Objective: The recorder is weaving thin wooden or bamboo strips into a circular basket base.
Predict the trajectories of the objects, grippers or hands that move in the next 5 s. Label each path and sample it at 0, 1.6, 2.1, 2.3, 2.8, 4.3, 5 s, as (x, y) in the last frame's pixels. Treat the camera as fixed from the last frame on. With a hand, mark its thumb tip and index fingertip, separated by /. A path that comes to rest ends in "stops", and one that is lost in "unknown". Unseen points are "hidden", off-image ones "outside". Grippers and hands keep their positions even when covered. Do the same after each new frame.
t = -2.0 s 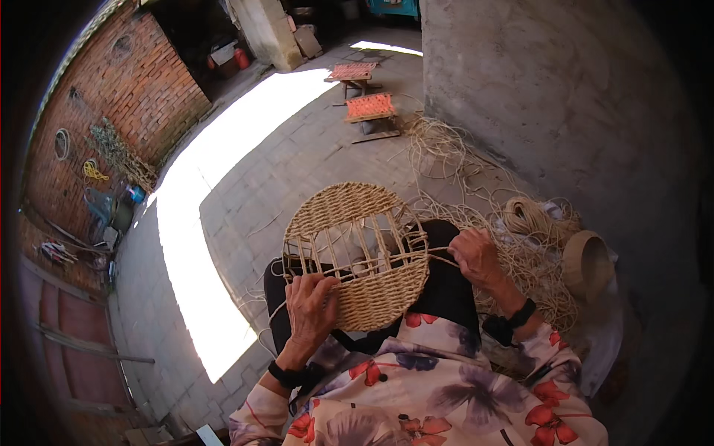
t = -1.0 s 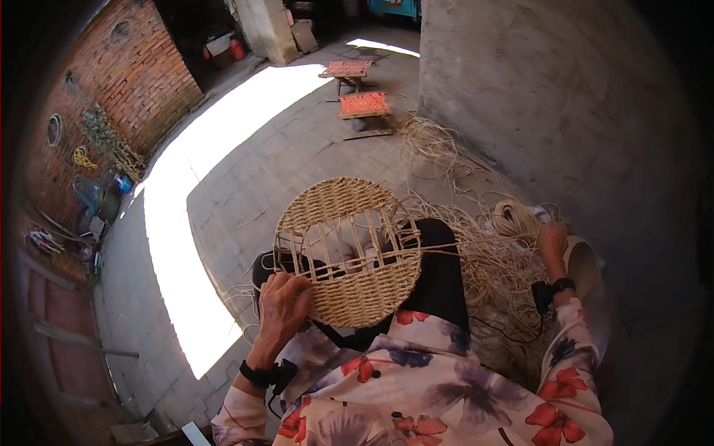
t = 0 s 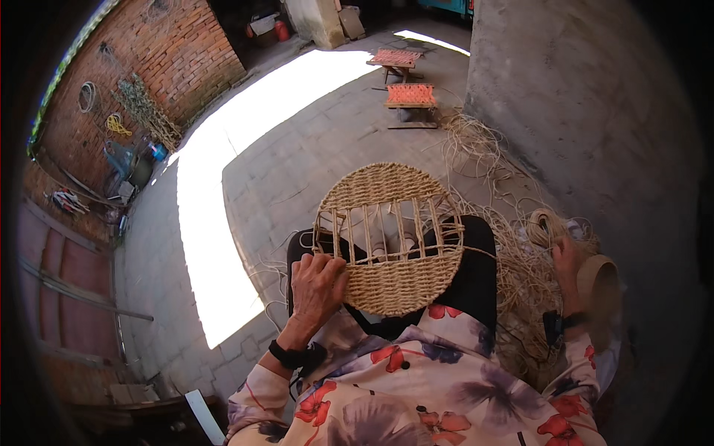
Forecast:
long tan weaving strand: (480, 251) (447, 237) (461, 256) (453, 247) (432, 230) (432, 236) (396, 236)
left hand: (340, 275)/(340, 263) (452, 253)/(447, 249) (438, 248)/(435, 246) (435, 238)/(431, 238) (427, 212)/(428, 206) (407, 268)/(413, 255) (362, 242)/(370, 243)
right hand: (556, 247)/(556, 242) (458, 239)/(462, 238) (476, 224)/(473, 217) (471, 280)/(465, 281) (427, 278)/(441, 248) (459, 258)/(450, 248) (438, 260)/(432, 254)

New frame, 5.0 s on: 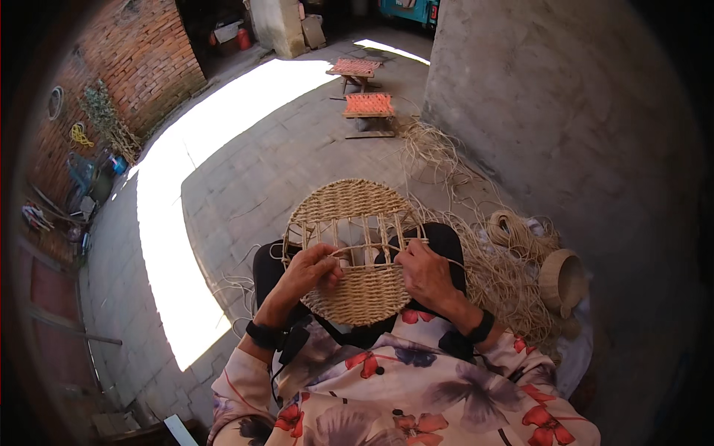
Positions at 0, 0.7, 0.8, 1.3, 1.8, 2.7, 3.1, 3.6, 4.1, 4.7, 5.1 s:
long tan weaving strand: (366, 246) (369, 231) (371, 230) (389, 233) (337, 248) (335, 242) (294, 262) (315, 239) (333, 256) (260, 273) (289, 269)
left hand: (334, 255)/(342, 254) (353, 199)/(362, 200) (370, 201)/(376, 200) (377, 247)/(380, 224) (319, 259)/(319, 264) (331, 250)/(332, 233) (270, 272)/(262, 269) (312, 230)/(312, 227) (313, 243)/(311, 241) (219, 274)/(223, 262) (270, 265)/(262, 264)
right hand: (407, 267)/(401, 261) (381, 290)/(381, 263) (380, 288)/(382, 262) (386, 275)/(382, 264) (367, 282)/(357, 269) (350, 288)/(350, 269) (347, 281)/(338, 264) (323, 295)/(321, 269) (423, 218)/(421, 198) (424, 230)/(424, 210) (421, 233)/(425, 221)

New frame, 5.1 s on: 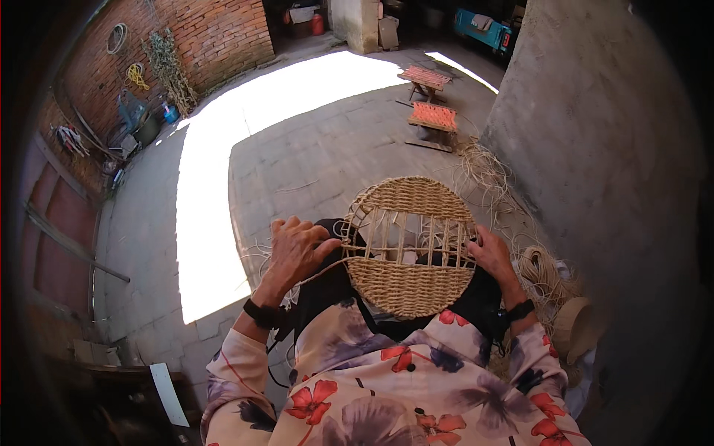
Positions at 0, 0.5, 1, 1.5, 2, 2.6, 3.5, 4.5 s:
long tan weaving strand: (346, 248) (296, 245) (309, 241) (338, 248) (337, 264) (349, 256) (347, 251) (478, 239)
left hand: (329, 239)/(319, 237) (248, 240)/(242, 242) (271, 241)/(269, 246) (312, 247)/(310, 249) (337, 275)/(325, 267) (343, 258)/(345, 253) (345, 255)/(351, 259) (347, 256)/(346, 254)
right hand: (470, 245)/(475, 235) (471, 245)/(472, 232) (470, 248)/(472, 233) (472, 249)/(474, 234) (478, 238)/(480, 225) (490, 236)/(489, 230) (360, 258)/(358, 255) (566, 237)/(567, 235)

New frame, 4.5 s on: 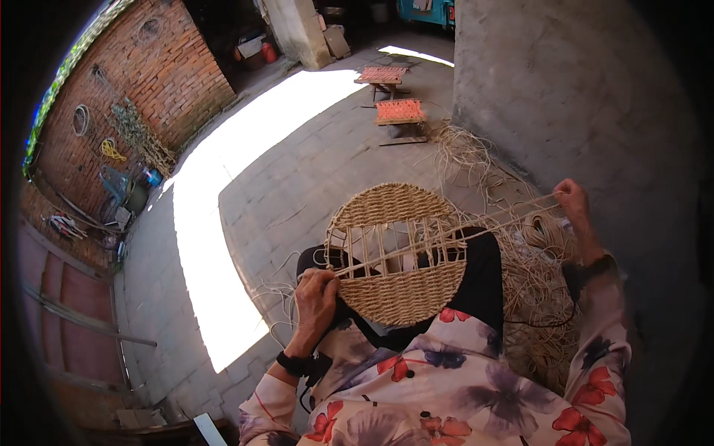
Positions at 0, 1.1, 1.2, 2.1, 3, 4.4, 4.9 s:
long tan weaving strand: (457, 229) (341, 246) (336, 248) (330, 266) (344, 242) (379, 250) (416, 237)
left hand: (333, 281)/(331, 279) (329, 280)/(327, 280) (331, 280)/(329, 280) (332, 277)/(326, 273) (358, 272)/(353, 274) (382, 275)/(380, 274) (407, 268)/(399, 271)
right hand: (554, 196)/(554, 193) (364, 224)/(352, 226) (360, 214)/(349, 216) (333, 271)/(335, 250) (353, 237)/(352, 235) (385, 257)/(384, 242) (431, 234)/(432, 231)

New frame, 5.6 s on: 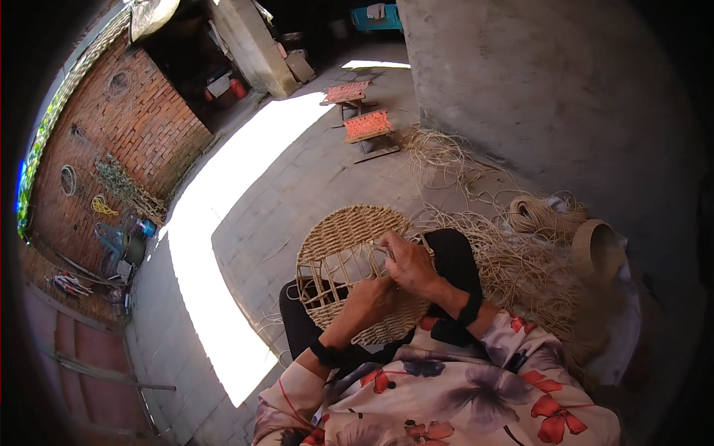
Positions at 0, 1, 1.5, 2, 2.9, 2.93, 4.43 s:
long tan weaving strand: (379, 254) (417, 252) (424, 260) (432, 259) (445, 250) (451, 246) (444, 264)
left hand: (393, 292)/(390, 287) (394, 252)/(394, 248) (409, 267)/(404, 267) (419, 271)/(416, 267) (387, 293)/(388, 284) (387, 293)/(388, 284) (390, 282)/(394, 271)
right hand: (391, 259)/(387, 250) (433, 252)/(436, 248) (433, 261)/(437, 258) (445, 259)/(446, 258) (459, 248)/(462, 249) (466, 245)/(469, 244) (468, 262)/(468, 244)

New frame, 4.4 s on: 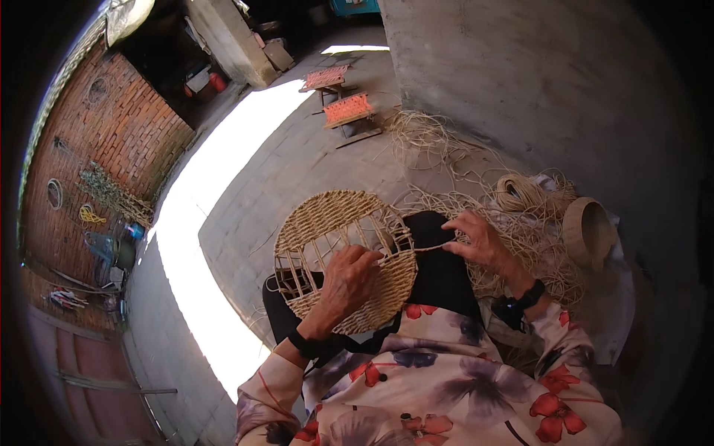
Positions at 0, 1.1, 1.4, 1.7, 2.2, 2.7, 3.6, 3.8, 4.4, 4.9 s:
long tan weaving strand: (431, 248) (426, 219) (428, 223) (416, 247) (414, 245) (443, 227) (394, 234) (392, 235) (400, 230) (382, 240)
left hand: (374, 269)/(377, 257) (403, 264)/(407, 251) (407, 259)/(406, 251) (405, 261)/(404, 249) (407, 257)/(404, 248) (411, 245)/(408, 244) (389, 234)/(385, 233) (388, 235)/(388, 224) (383, 249)/(386, 237) (358, 259)/(367, 258)
right hand: (456, 245)/(455, 226) (427, 248)/(432, 246) (418, 253)/(419, 248) (422, 249)/(423, 243) (415, 240)/(417, 235) (477, 216)/(476, 204) (400, 272)/(402, 238) (394, 273)/(399, 242) (393, 273)/(404, 237) (398, 258)/(402, 236)

